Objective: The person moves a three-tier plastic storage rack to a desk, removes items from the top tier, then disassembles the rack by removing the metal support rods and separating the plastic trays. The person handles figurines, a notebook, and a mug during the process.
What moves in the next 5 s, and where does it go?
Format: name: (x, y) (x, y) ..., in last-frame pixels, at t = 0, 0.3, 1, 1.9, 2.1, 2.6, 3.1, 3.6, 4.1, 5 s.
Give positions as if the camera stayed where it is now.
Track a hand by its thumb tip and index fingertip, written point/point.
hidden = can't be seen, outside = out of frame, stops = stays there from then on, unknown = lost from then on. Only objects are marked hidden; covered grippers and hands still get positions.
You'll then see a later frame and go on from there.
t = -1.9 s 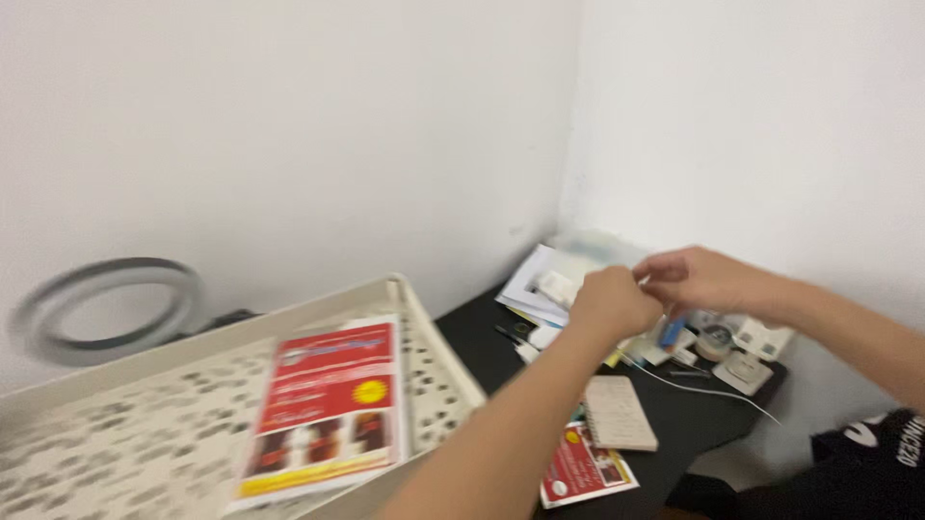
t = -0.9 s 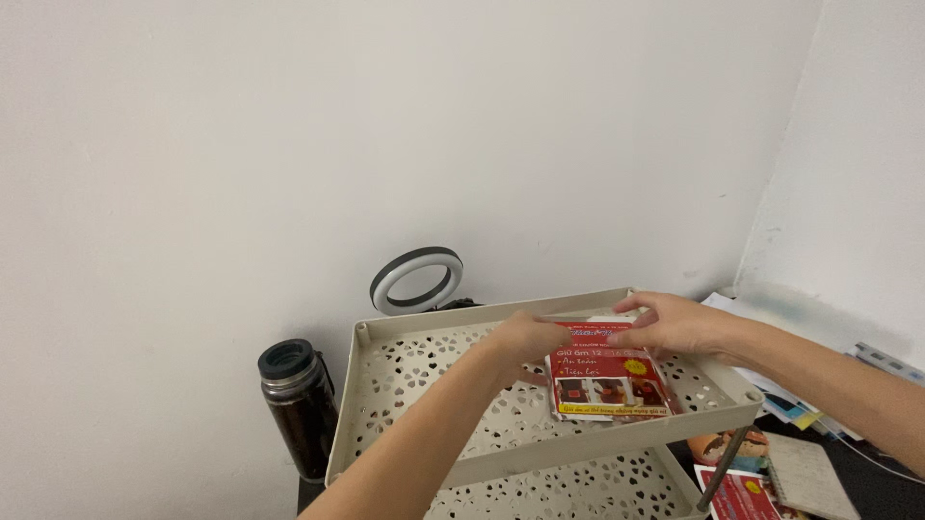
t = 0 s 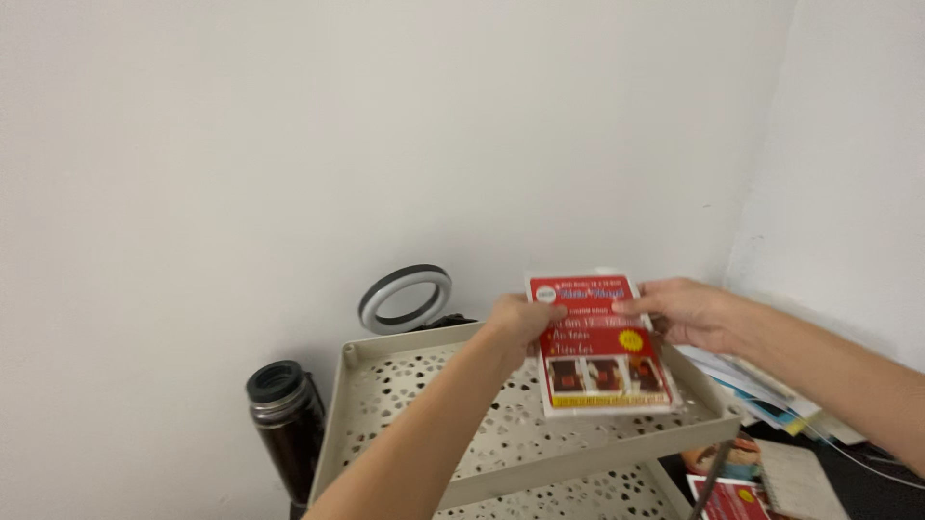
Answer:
red and white printed packet: (597, 342) (712, 322) (813, 493) (760, 504) (786, 497) (786, 497) (786, 497) (786, 497) hidden hidden
left hand: (565, 307)/(563, 309) (665, 289)/(657, 293) (763, 477)/(753, 479) (741, 464)/(733, 451) (778, 428)/(769, 418) (730, 342)/(717, 324) (451, 391)/(448, 369) (423, 422)/(424, 393) (313, 465)/(313, 434) outside
right hand: (612, 308)/(612, 308) (731, 286)/(726, 290) (850, 510)/(840, 512) (781, 479)/(781, 472) (793, 440)/(786, 424) (740, 352)/(717, 318) (547, 410)/(523, 369) (481, 435)/(463, 394) (329, 513)/(320, 460) outside

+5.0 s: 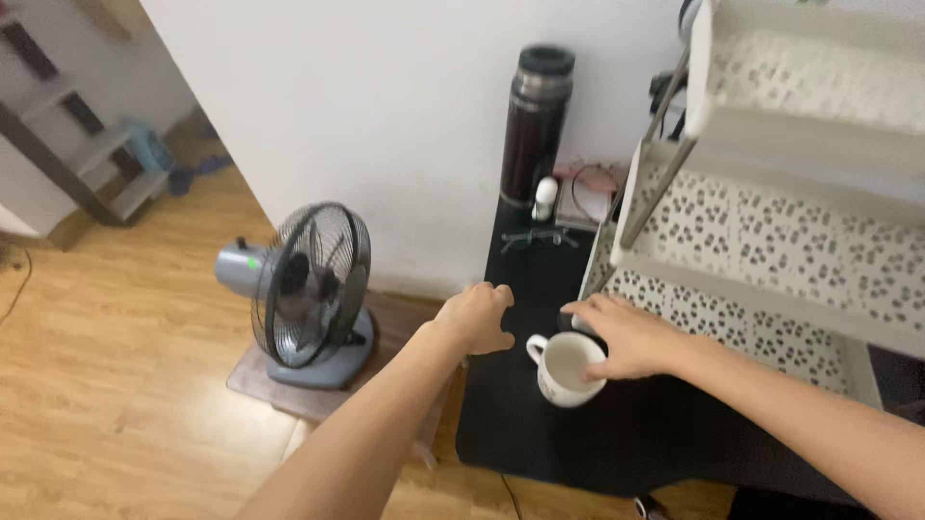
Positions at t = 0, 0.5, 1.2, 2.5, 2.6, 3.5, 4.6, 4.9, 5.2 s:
white ceramic mug: (569, 370) (553, 379) (369, 369) (377, 427) (375, 426) (374, 425) (230, 410) hidden hidden
left hand: (507, 341)/(504, 301) (508, 387)/(503, 340) (356, 381)/(350, 351) (348, 436)/(353, 422) (349, 437)/(355, 418) (354, 438)/(359, 424) (334, 242)/(349, 171) (404, 173)/(422, 64) (649, 157)/(687, 39)
right hand: (586, 387)/(564, 312) (557, 415)/(547, 337) (376, 399)/(380, 336) (376, 450)/(379, 408) (375, 448)/(377, 408) (378, 447)/(378, 401) (383, 309)/(373, 177) (501, 263)/(479, 88) (816, 255)/(781, 70)

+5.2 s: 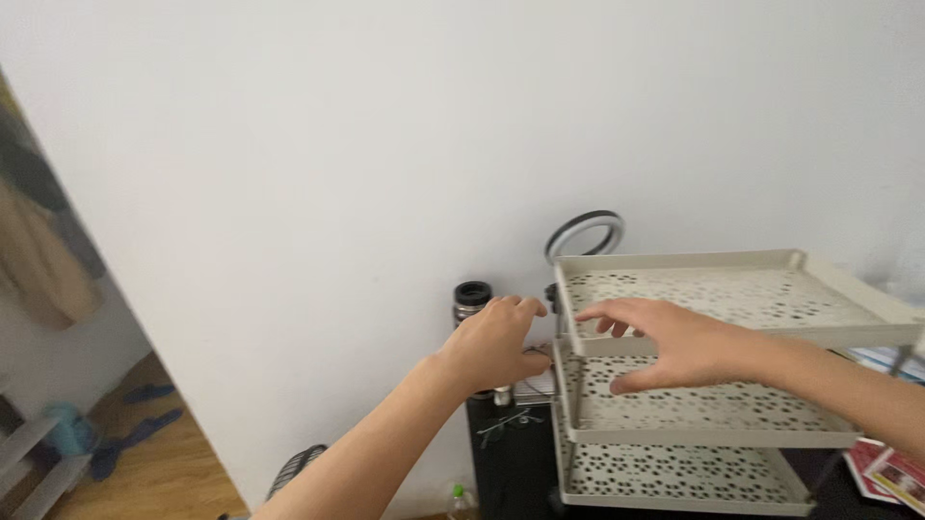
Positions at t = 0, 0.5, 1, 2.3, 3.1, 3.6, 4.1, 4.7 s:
left hand: (541, 365)/(537, 310) (586, 368)/(579, 334) (571, 367)/(576, 343) (577, 359)/(570, 362) (580, 350)/(588, 366) (571, 335)/(591, 364) (570, 345)/(591, 363) (586, 357)/(595, 372)
right hand: (609, 396)/(576, 318) (737, 390)/(700, 326) (687, 368)/(667, 327) (586, 362)/(576, 344) (583, 355)/(580, 351) (579, 351)/(578, 331) (565, 351)/(556, 311) (590, 360)/(598, 353)

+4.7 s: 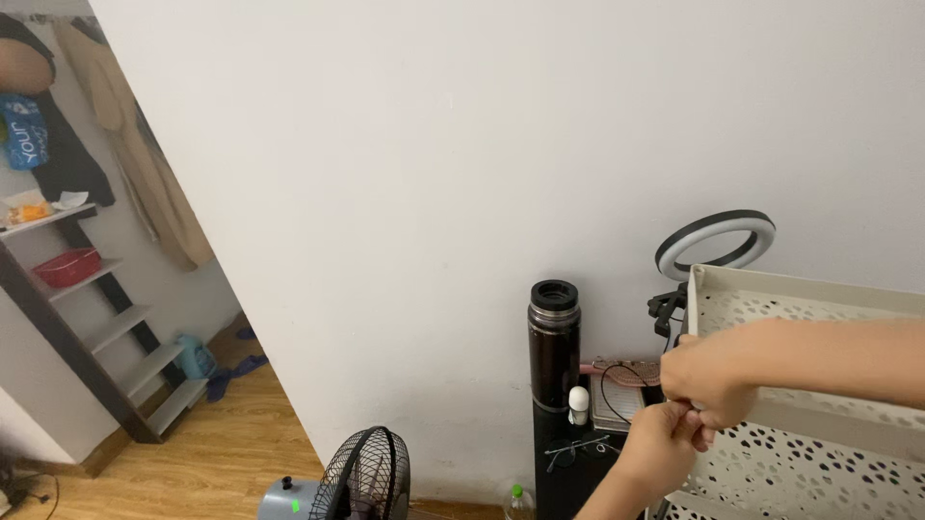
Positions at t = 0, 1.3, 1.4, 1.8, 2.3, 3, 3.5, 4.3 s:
beige perforated plastic tray: (824, 339) (824, 339) (824, 339) (824, 339) (824, 339) (824, 339) outside outside
beige tiered rack with metal rods: (809, 477) (809, 477) (809, 477) (809, 477) (809, 477) (809, 477) (831, 488) (775, 452)
left hand: (700, 412)/(710, 433) outside outside outside outside outside (659, 359)/(627, 337) (688, 296)/(673, 295)
right hand: (708, 422)/(720, 414) outside outside outside outside outside outside outside

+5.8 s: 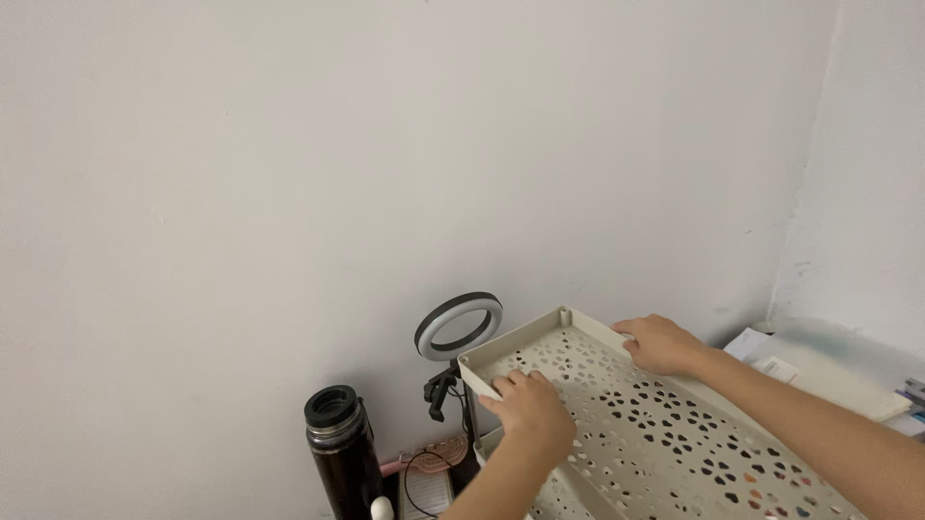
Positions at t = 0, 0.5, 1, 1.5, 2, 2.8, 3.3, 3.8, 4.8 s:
beige perforated plastic tray: (658, 433) (643, 434) (650, 432) (637, 422) (577, 416) (553, 420) (535, 417) (526, 410) (516, 421)
beige tiered rack with metal rods: (528, 495) (531, 493) (579, 479) (627, 465) (676, 451) (668, 465) (662, 472) (662, 468) (662, 477)
left hand: (556, 423)/(522, 386) (556, 396)/(547, 377) (571, 394)/(546, 337) (543, 431)/(527, 368) (491, 393)/(509, 345) (487, 405)/(472, 374) (461, 387)/(465, 381) (658, 390)/(652, 367) (712, 400)/(683, 397)
right hand: (631, 343)/(612, 327) (667, 356)/(656, 344) (672, 361)/(649, 305) (621, 337)/(599, 304) (644, 336)/(625, 319) (603, 353)/(570, 319) (612, 352)/(579, 332) (660, 348)/(649, 320) (715, 400)/(705, 410)

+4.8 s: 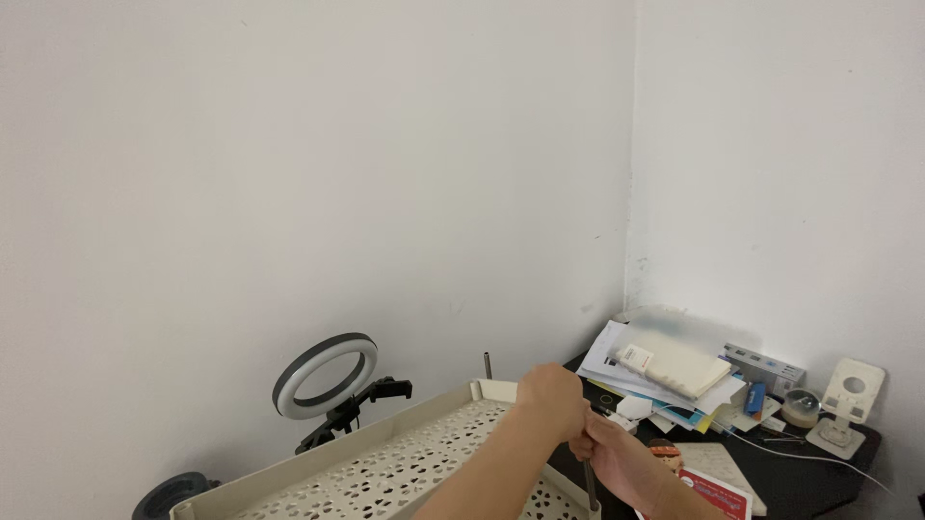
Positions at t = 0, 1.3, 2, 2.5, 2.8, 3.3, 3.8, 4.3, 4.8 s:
beige perforated plastic tray: (397, 477) (412, 465) (410, 459) (406, 430) (435, 382) (506, 359) (691, 366) (725, 429) (661, 489)
left hand: (584, 413)/(560, 414) (393, 401)/(366, 390) (378, 373)/(368, 393) (352, 333)/(354, 354) (348, 330)/(355, 345) (432, 311)/(432, 312) (597, 320)/(598, 317) (646, 380)/(634, 363) (623, 460)/(598, 437)
right hand: (587, 412)/(580, 424) (534, 375)/(532, 379) (531, 350)/(535, 369) (541, 282)/(530, 302) (507, 305)/(504, 308) (606, 289)/(591, 304) (835, 324)/(819, 335) (853, 394)/(830, 402) (759, 475)/(746, 482)

